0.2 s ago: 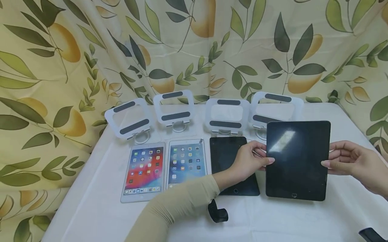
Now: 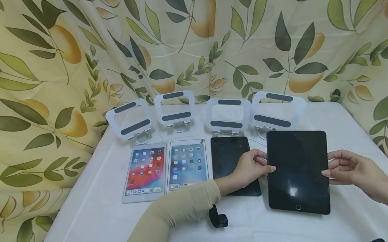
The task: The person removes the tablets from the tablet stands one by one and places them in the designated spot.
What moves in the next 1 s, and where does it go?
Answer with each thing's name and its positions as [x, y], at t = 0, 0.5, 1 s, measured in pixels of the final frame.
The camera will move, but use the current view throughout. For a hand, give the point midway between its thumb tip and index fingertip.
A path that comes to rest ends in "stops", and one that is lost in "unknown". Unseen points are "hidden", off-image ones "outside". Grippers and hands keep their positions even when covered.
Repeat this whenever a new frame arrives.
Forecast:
large black tablet: [298, 171] [291, 177] [288, 174]
left hand: [278, 164] [274, 170] [269, 168]
right hand: [330, 167] [322, 172] [315, 169]

